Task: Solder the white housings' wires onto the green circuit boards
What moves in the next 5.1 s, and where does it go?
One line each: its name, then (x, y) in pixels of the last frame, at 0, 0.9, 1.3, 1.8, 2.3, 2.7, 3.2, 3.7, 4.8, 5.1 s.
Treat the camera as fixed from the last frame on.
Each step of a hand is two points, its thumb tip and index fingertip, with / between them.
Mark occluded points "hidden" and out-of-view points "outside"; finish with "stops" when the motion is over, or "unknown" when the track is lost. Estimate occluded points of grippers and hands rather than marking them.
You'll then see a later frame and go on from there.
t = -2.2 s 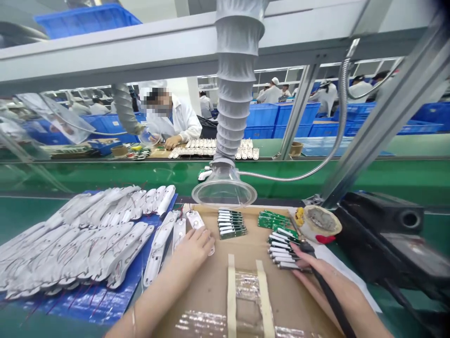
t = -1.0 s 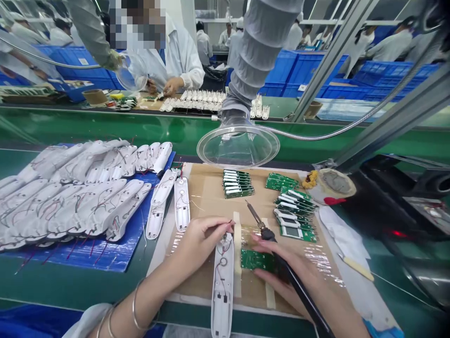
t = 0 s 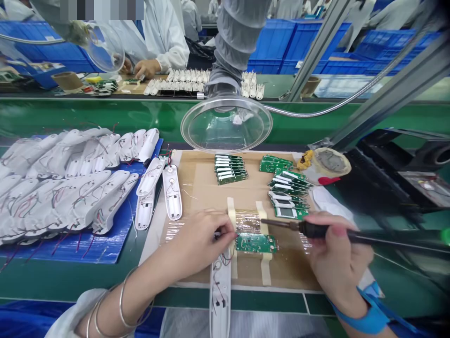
black soldering iron: (320, 230) (299, 250) (299, 247) (309, 247) (314, 251) (317, 249) (306, 226) (312, 238) (304, 251) (303, 251)
white housing with wires: (221, 289) (221, 294) (220, 294) (221, 293) (221, 293) (220, 275) (217, 271) (196, 214) (192, 222) (192, 220)
left hand: (233, 234)/(230, 242) (231, 234)/(228, 241) (232, 233)/(229, 240) (232, 233)/(230, 239) (230, 268)/(234, 255) (237, 294)/(229, 302) (232, 255)/(241, 250) (219, 239)/(228, 235) (224, 238)/(231, 240) (220, 240)/(228, 239)
right hand: (321, 223)/(304, 221) (289, 243)/(280, 241) (289, 241)/(280, 238) (306, 239)/(294, 241) (309, 240)/(296, 241) (310, 240)/(297, 237) (291, 224)/(292, 208) (310, 231)/(293, 227) (308, 241)/(290, 243) (305, 244)/(290, 244)

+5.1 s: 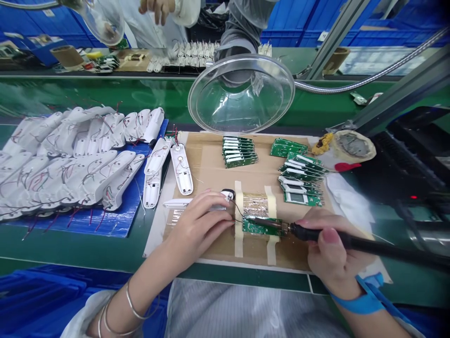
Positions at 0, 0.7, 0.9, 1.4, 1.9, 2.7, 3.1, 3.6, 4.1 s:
black soldering iron: (316, 235) (315, 238) (310, 237) (317, 237) (307, 242) (312, 233) (306, 233) (293, 246) (280, 258)
white housing with wires: (198, 201) (198, 204) (197, 207) (197, 208) (197, 207) (197, 204) (197, 204) (199, 205) (245, 257)
left hand: (227, 220)/(236, 220) (230, 222)/(236, 224) (235, 223)/(238, 227) (236, 224)/(239, 225) (235, 224)/(238, 227) (236, 218)/(242, 217) (234, 218)/(240, 220) (222, 221)/(229, 216) (244, 273)/(250, 260)
right hand: (319, 228)/(302, 227) (308, 228)/(295, 228) (302, 228)/(290, 227) (318, 229)/(301, 228) (296, 234)/(287, 232) (307, 225)/(294, 223) (296, 226)/(286, 223) unknown

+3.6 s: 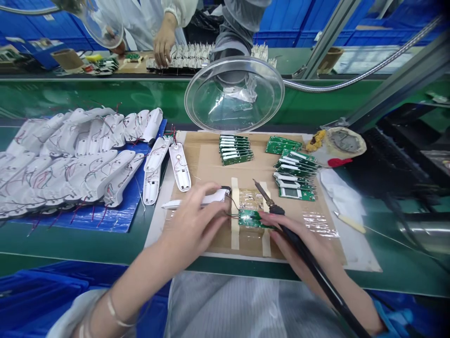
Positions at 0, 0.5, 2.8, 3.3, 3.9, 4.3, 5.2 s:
black soldering iron: (285, 236) (274, 248) hidden (405, 188) (335, 260) (326, 263) (324, 199)
white housing with wires: (197, 200) (245, 255) (260, 254) (259, 257) (259, 263) (261, 261) (207, 251)
green circuit board: (256, 218) (256, 217) (261, 219) (261, 219) (261, 219) (261, 219) (237, 214)
left hand: (219, 215)/(225, 210) (239, 262)/(245, 250) (250, 226)/(252, 232) (249, 242)/(257, 248) (248, 229)/(253, 233) (250, 229)/(254, 234) (205, 187)/(216, 189)

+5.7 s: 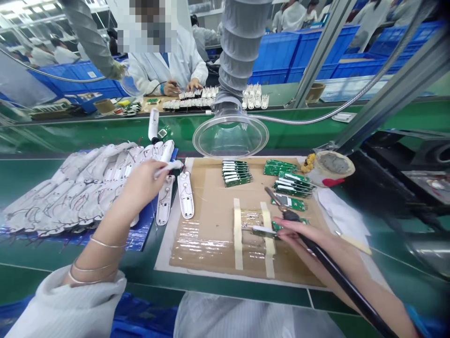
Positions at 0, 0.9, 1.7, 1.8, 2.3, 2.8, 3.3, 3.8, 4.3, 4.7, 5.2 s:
black soldering iron: (306, 225) (274, 236) (306, 239) (298, 244) (298, 247) (295, 244) (284, 236) (277, 238) (310, 225) (305, 238) (297, 246)
white housing with wires: (166, 170) (222, 268) (222, 280) (222, 281) (223, 281) (223, 279) (221, 278) (226, 268) (204, 219) (204, 220) (203, 225)
green circuit board: (280, 220) (256, 238) (257, 238) stops
left hand: (170, 172)/(169, 169) (230, 215)/(232, 215) (237, 231)/(235, 239) (236, 231)/(236, 239) (236, 231)/(236, 239) (237, 230)/(236, 237) (239, 231)/(235, 233) (246, 272)/(240, 280) (230, 234)/(235, 235) (228, 233)/(236, 233) (233, 232)/(234, 236)

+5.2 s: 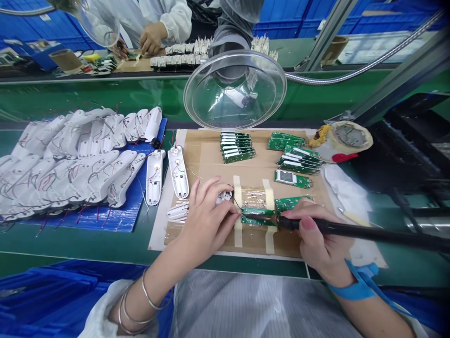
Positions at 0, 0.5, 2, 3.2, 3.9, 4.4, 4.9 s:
black soldering iron: (306, 225) (310, 225) (387, 178) (324, 229) (280, 243) (279, 242) (331, 245)
white housing with wires: (199, 204) (198, 205) (198, 206) (198, 203) (247, 239) (254, 245) (252, 254)
left hand: (232, 211)/(233, 215) (234, 211)/(235, 215) (218, 218)/(224, 218) (235, 207)/(235, 213) (239, 258)/(246, 242) (260, 251)/(256, 253) (254, 230)/(257, 233)
right hand: (296, 218)/(286, 216) (305, 218)/(292, 217) (368, 176)/(384, 158) (307, 220)/(300, 214) (255, 268)/(262, 221) (254, 267)/(262, 221) (306, 250)/(304, 224)

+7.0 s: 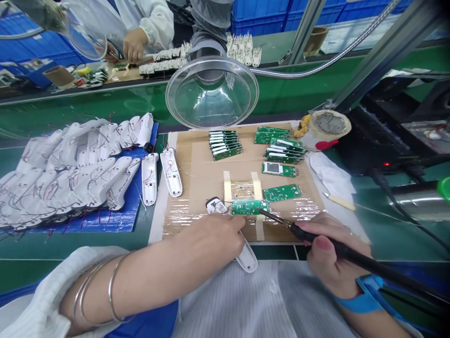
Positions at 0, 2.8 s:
black soldering iron: (318, 241) (272, 201)
white housing with wires: (234, 237) (109, 79)
green circuit board: (282, 193) (251, 208)
right hand: (309, 235)/(297, 226) (258, 218)/(253, 189)

